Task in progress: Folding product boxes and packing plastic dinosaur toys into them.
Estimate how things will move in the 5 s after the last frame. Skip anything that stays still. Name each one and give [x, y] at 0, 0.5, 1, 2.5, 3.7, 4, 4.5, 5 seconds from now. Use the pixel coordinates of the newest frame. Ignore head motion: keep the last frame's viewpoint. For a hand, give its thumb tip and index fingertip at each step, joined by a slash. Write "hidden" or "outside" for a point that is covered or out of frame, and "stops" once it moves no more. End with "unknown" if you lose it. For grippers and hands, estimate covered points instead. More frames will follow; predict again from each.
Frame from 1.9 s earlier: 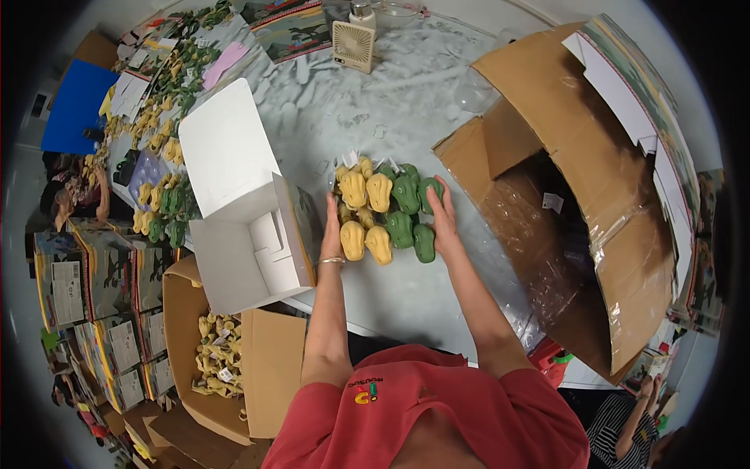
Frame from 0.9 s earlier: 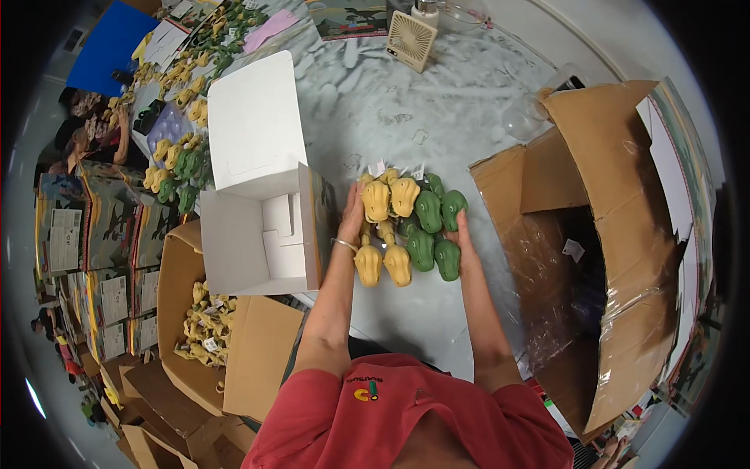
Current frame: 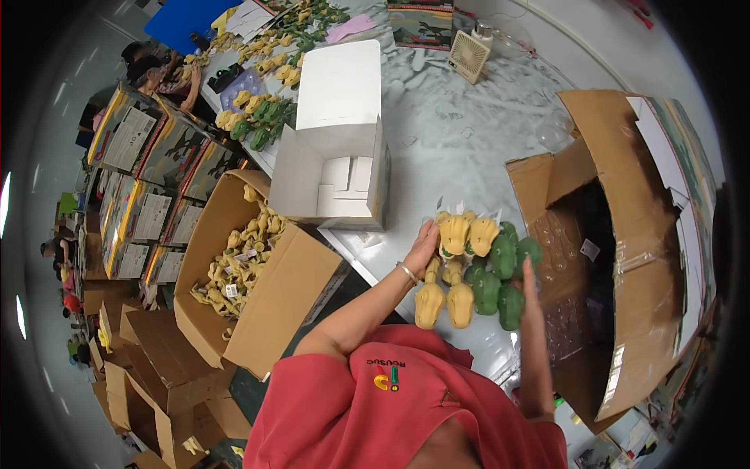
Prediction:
bunch of yellow and green toy dinosaurs: [476, 267] [316, 151] [354, 145] [318, 148] [376, 165] [381, 163] [389, 155] [379, 157]
dinosaur product box with white interior: [333, 170] [333, 170] [333, 170] [333, 170] [333, 170] [371, 157] [373, 153] [366, 156]
left hand: [436, 222]/[442, 220] [253, 94]/[295, 110] [314, 99]/[319, 106] [285, 114]/[312, 130] [355, 141]/[367, 151] [356, 145]/[364, 157] [372, 145]/[379, 156] [349, 147]/[344, 151]
right hand: [529, 259]/[508, 253] [409, 85]/[382, 90] [414, 109]/[387, 120] [355, 103]/[357, 120] [392, 138]/[393, 143] [390, 138]/[390, 150] [331, 194]/[343, 160] [321, 207]/[339, 179]

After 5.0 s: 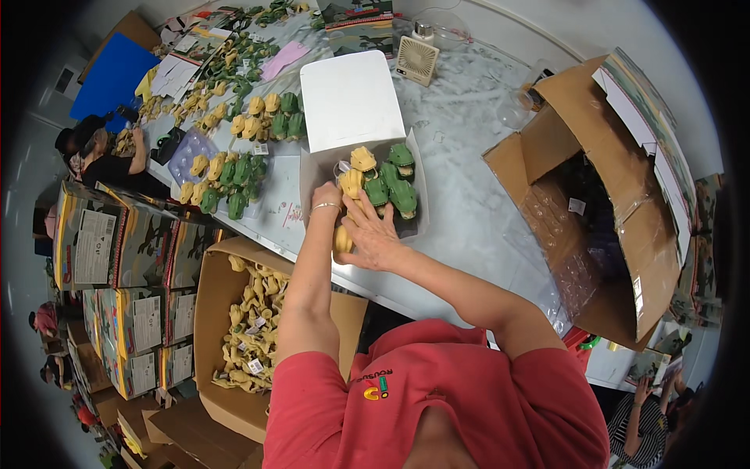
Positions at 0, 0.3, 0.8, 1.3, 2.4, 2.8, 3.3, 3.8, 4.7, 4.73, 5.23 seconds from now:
left hand: [339, 183]/[332, 188] [333, 178]/[333, 169] [341, 218]/[340, 181] [352, 172]/[341, 151] [338, 196]/[322, 180] [326, 174]/[328, 174] [314, 183]/[289, 153] [352, 192]/[335, 171] [364, 180]/[345, 159] [353, 175]/[333, 157] [343, 192]/[318, 162]
right hand: [343, 257]/[351, 223] [346, 233]/[352, 196] [355, 174]/[355, 171] [383, 203]/[388, 174] [356, 166]/[361, 150] [354, 166]/[362, 159] [392, 129]/[398, 106] [391, 186]/[402, 163] [400, 142]/[396, 127] [401, 143]/[394, 127] [428, 153]/[405, 141]

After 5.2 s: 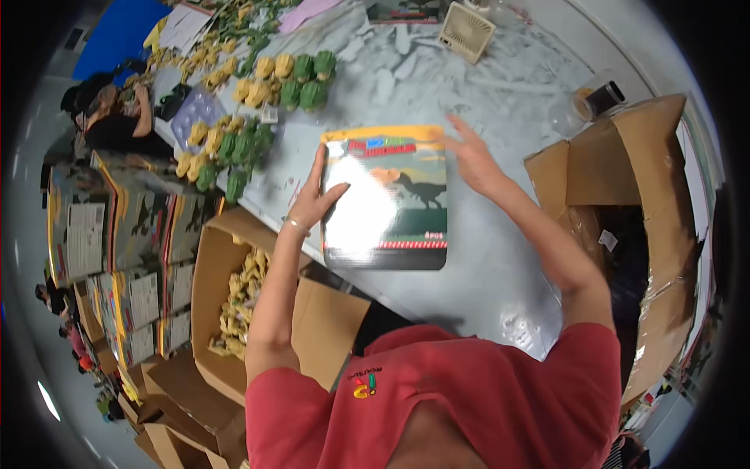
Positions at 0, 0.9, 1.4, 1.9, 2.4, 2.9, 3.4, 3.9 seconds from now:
dinosaur product box with white interior: [386, 197] [385, 202] [383, 187] [383, 180] [412, 186] [419, 171] [421, 164] [421, 164]
red cloth: hidden hidden hidden hidden [561, 419] [568, 412] [555, 396] [555, 396]
left hand: [350, 192]/[324, 150] [347, 236]/[329, 208] [346, 233]/[333, 208] [369, 237]/[373, 213] [400, 227]/[407, 210] [383, 200]/[399, 177] [377, 189]/[389, 169] [380, 176]/[386, 159]
right hand: [458, 156]/[432, 138] [439, 238]/[435, 212] [437, 237]/[430, 221] [444, 238]/[433, 228] [502, 261]/[505, 248] [564, 399]/[558, 397] [555, 376]/[550, 373] [541, 382]/[539, 383]

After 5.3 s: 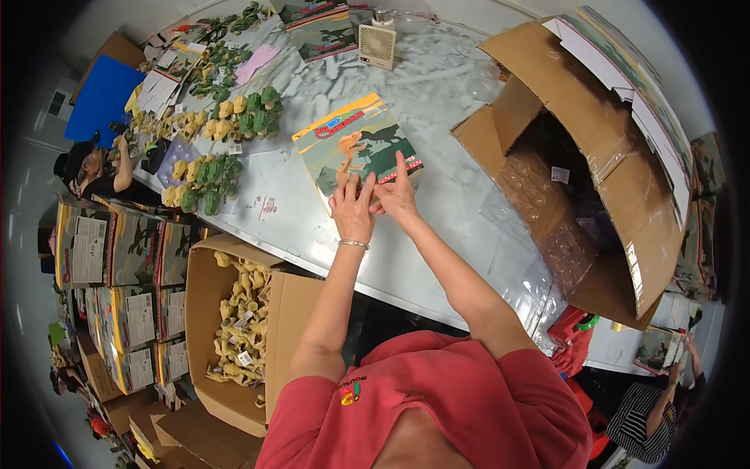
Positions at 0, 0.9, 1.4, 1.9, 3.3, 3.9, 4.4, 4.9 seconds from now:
piece of clear tape: [377, 193] [368, 188] [371, 189] [372, 196] [445, 216] [392, 274] [398, 258] [388, 286]
left hand: [367, 199]/[370, 176] [361, 195]/[369, 178] [371, 190]/[369, 179] [374, 191]/[368, 178] [437, 228]/[434, 218] [384, 272]/[385, 271] [384, 258]/[388, 254] [382, 279]/[387, 286]
right hand: [375, 186]/[401, 155] [371, 186]/[370, 198] [374, 191]/[372, 200] [384, 203]/[375, 199] [499, 224]/[474, 189] [443, 292]/[427, 239] [413, 263]/[406, 243] [401, 285]/[391, 281]

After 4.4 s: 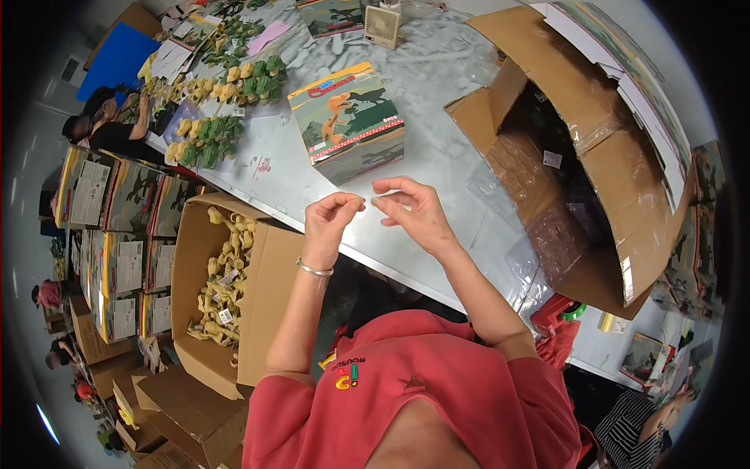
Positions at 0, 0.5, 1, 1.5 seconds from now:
piece of clear tape: [367, 202] [358, 233] hidden hidden
left hand: [354, 201]/[359, 200] [353, 227]/[358, 234] [343, 172]/[340, 166] [402, 198]/[400, 199]
right hand: [380, 204]/[376, 187] [370, 231]/[360, 226] [381, 176]/[370, 169] [409, 216]/[401, 212]

